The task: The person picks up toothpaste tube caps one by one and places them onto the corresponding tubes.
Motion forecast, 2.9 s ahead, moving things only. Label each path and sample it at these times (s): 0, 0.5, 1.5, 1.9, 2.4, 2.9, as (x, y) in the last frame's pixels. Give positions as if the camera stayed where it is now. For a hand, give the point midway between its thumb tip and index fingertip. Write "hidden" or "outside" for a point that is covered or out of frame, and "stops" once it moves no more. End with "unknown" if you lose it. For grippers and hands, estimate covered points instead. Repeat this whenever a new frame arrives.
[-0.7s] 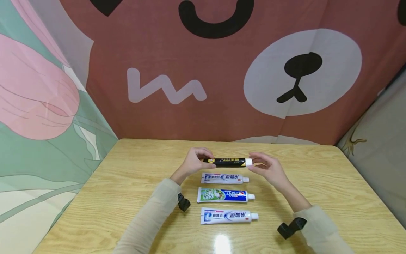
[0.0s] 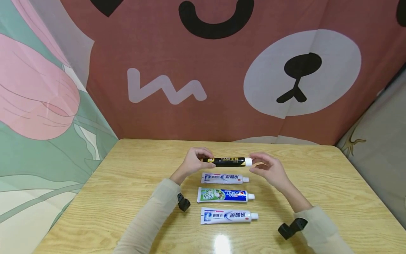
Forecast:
left hand: (217, 163) (217, 163) (210, 156) (212, 161) (213, 164) (212, 166)

